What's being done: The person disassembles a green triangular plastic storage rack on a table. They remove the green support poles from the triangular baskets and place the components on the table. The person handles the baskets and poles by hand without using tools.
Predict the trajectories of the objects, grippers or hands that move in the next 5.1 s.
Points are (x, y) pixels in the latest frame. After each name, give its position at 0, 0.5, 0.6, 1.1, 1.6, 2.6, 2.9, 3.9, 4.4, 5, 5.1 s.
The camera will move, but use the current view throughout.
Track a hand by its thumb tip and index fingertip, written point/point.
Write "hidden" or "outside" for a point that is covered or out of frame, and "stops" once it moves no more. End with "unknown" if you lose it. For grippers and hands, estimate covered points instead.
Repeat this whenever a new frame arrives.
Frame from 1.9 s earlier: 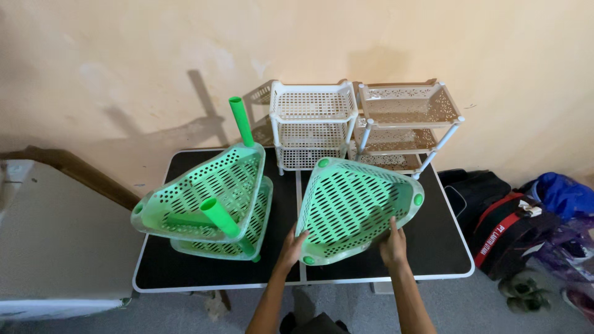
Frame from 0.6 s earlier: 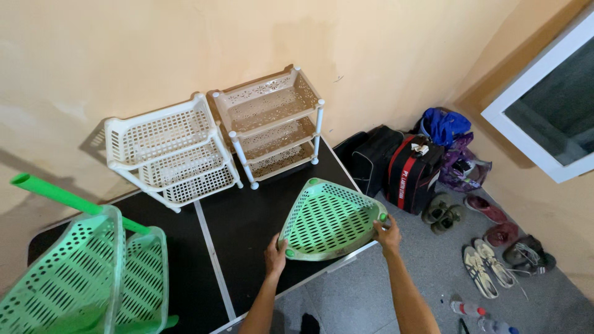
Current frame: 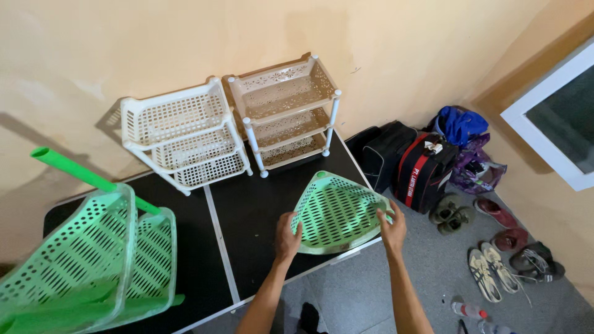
green triangular basket: (336, 214) (306, 221) stops
green two-tier triangular rack: (84, 260) (84, 260) (84, 260) (84, 260) (75, 264) (51, 251) (53, 244) (94, 230) (109, 243) (150, 257) (152, 255)
green plastic pole: (63, 291) (63, 291) (63, 291) (63, 291) (63, 291) outside outside (190, 204) (252, 200) (265, 227) (260, 230)
left hand: (300, 222)/(296, 212) (200, 194)/(187, 175) (114, 222)/(93, 204) outside (6, 327)/outside (10, 330)/outside (25, 324)/outside (65, 306)/(31, 301) (81, 324)/(41, 316) (113, 329)/(85, 312) (115, 327)/(88, 314)
right hand: (377, 210)/(391, 200) (256, 170)/(258, 150) (206, 168)/(205, 146) (23, 296)/(0, 269) (47, 278)/(35, 295) (20, 288)/outside (28, 283)/(6, 261) (180, 231)/(171, 208) (240, 224)/(238, 202) (258, 237)/(267, 226) (252, 241)/(261, 231)

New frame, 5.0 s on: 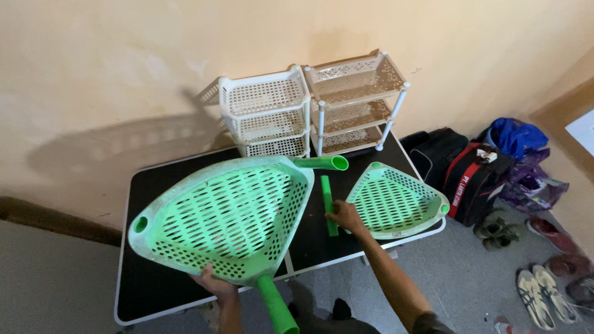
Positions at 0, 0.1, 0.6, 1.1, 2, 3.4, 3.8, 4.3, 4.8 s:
green two-tier triangular rack: (227, 218) (228, 217) (231, 219) (229, 213) (170, 232) (191, 222) (196, 211) (192, 216) (205, 202)
green plastic pole: (329, 206) (323, 210) (318, 213) (320, 222) stops
green plastic pole: (277, 306) (277, 306) (277, 306) (277, 306) (206, 241) (275, 202) (287, 194) (296, 196) (306, 184)
left hand: (212, 267)/(188, 250) (211, 266)/(187, 253) (212, 265)/(186, 250) (210, 249)/(179, 238) (174, 183)/(140, 174) (261, 229)/(243, 183) (269, 222)/(248, 180) (258, 226)/(237, 190) (232, 225)/(203, 198)
right hand: (325, 213)/(333, 205) (318, 217)/(326, 210) (318, 216)/(320, 216) (306, 204)/(309, 198) (242, 223)/(239, 196) (249, 215)/(248, 190) (262, 213)/(259, 191) (274, 207)/(259, 185) (284, 184)/(286, 161)

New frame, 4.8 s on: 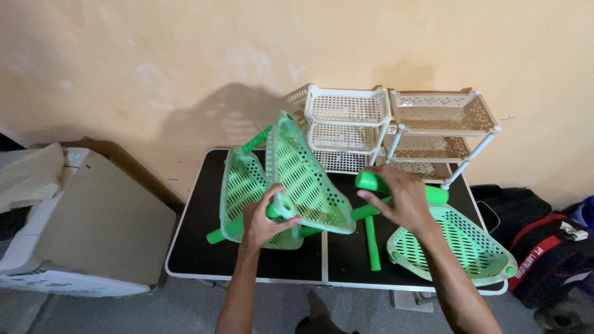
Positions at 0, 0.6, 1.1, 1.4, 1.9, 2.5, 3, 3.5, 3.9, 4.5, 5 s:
green two-tier triangular rack: (283, 190) (276, 182) (278, 186) (275, 188) (270, 186) stops
green plastic pole: (372, 243) (372, 243) (372, 243) (372, 243) (372, 243) (372, 243) (372, 243) (372, 243) (372, 243) (372, 243) (384, 232)
green plastic pole: (402, 188) (375, 201) (356, 209) (350, 211) (353, 210) (348, 212) (372, 209) (379, 211) (373, 226) (368, 238) (371, 235)
left hand: (300, 218)/(282, 186) (249, 211)/(226, 198) (246, 217)/(232, 203) (243, 221)/(226, 203) (234, 223)/(216, 216) (341, 205)/(355, 200) (367, 215)/(376, 196) (370, 217)/(386, 207) (370, 230)/(369, 222) (372, 244)/(368, 235) (375, 243)/(368, 233)
right hand: (361, 191)/(368, 170) (352, 187)/(356, 168) (331, 198)/(342, 176) (325, 201)/(335, 179) (333, 198)/(337, 187) (331, 228)/(330, 212) (392, 210)/(379, 205) (384, 229)/(385, 211) (374, 242)/(378, 226) (372, 255)/(375, 237) (371, 258)/(373, 242)

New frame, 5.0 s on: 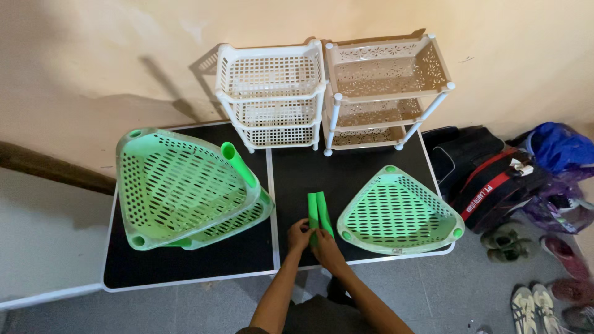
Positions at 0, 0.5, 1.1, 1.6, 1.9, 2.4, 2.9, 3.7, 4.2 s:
green two-tier triangular rack: (187, 189) (187, 189) (187, 189) (187, 189) (187, 189) (187, 189) (191, 180) (122, 199) (116, 214)
green plastic pole: (325, 215) (325, 215) (324, 216) (322, 220) (313, 225) stops
green plastic pole: (314, 218) (314, 218) (314, 219) (312, 222) (302, 226) stops
green plastic pole: (239, 165) (239, 165) (239, 165) (239, 165) (239, 165) (239, 165) (239, 165) (239, 165) (258, 171)
left hand: (317, 226)/(311, 216) (317, 226)/(310, 216) (316, 225)/(309, 216) (312, 214)/(309, 208) (279, 206)/(276, 202) (151, 219)/(132, 213) (153, 226)/(127, 222) (13, 211)/(10, 209) (32, 136)/(33, 131)
right hand: (313, 244)/(315, 227) (317, 247)/(318, 229) (318, 252)/(321, 229) (319, 232)/(323, 212) (296, 188)/(297, 168) (197, 224)/(185, 203) (217, 216)/(207, 209) (128, 232)/(115, 212) (207, 251)/(196, 227)

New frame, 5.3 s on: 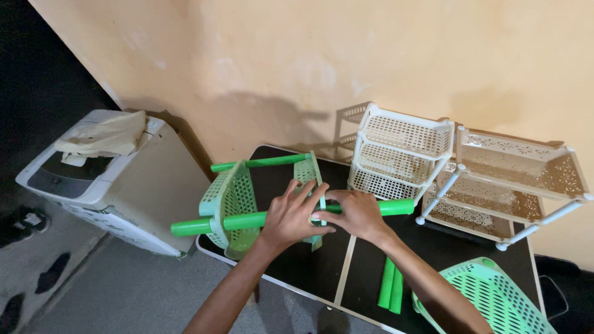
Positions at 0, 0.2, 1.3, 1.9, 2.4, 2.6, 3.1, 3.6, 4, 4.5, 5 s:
green two-tier triangular rack: (267, 204) (268, 205) (289, 209) (288, 188) (277, 194) (275, 190) (270, 191) (267, 195) stops
green plastic pole: (373, 209) (374, 208) (392, 207) (381, 229) (355, 239) (352, 240) (347, 244) (397, 240) (439, 236) (450, 217) (432, 247)
left hand: (330, 230)/(325, 184) (331, 232)/(323, 184) (307, 208)/(294, 165) (232, 189)/(216, 169) (225, 179)/(219, 164) (222, 179)/(219, 165) (213, 181)/(211, 173) (346, 203)/(349, 195) (463, 245)/(465, 218) (428, 273)/(450, 272) (405, 244)/(424, 251)
right hand: (313, 219)/(324, 200) (324, 229)/(326, 197) (352, 204)/(357, 182) (360, 201)/(364, 189) (333, 213)/(340, 199) (330, 215)/(337, 201) (325, 221)/(329, 205) (380, 221)/(383, 206) (425, 237)/(435, 221) (448, 237)/(439, 228) (426, 249)/(431, 229)

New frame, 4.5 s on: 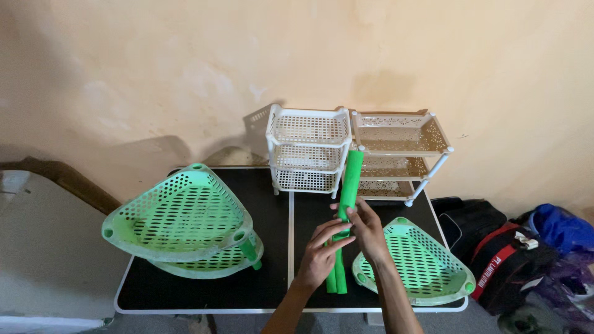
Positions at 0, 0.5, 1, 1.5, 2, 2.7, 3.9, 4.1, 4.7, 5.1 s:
green two-tier triangular rack: (183, 221) (183, 221) (183, 221) (183, 221) (183, 221) (183, 221) (183, 221) (183, 221) (173, 214) (170, 208)
green plastic pole: (349, 190) (341, 221) (331, 236) (326, 248) (320, 263) (318, 263) (273, 258) stops
left hand: (339, 245)/(354, 239) (317, 226)/(334, 226) (325, 221)/(329, 213) (325, 244)/(321, 233) (321, 260)/(317, 254) (318, 257)/(313, 253) (157, 213)/(153, 202) (106, 232)/(104, 222) (127, 231)/(118, 223) (114, 225)/(104, 213)
right hand: (348, 209)/(341, 203) (334, 225)/(333, 206) (336, 229)/(329, 218) (330, 247)/(330, 230) (324, 284)/(322, 262) (321, 289)/(322, 264) (196, 215)/(191, 196) (149, 234)/(144, 214) (156, 254)/(153, 240) (164, 248)/(160, 234)

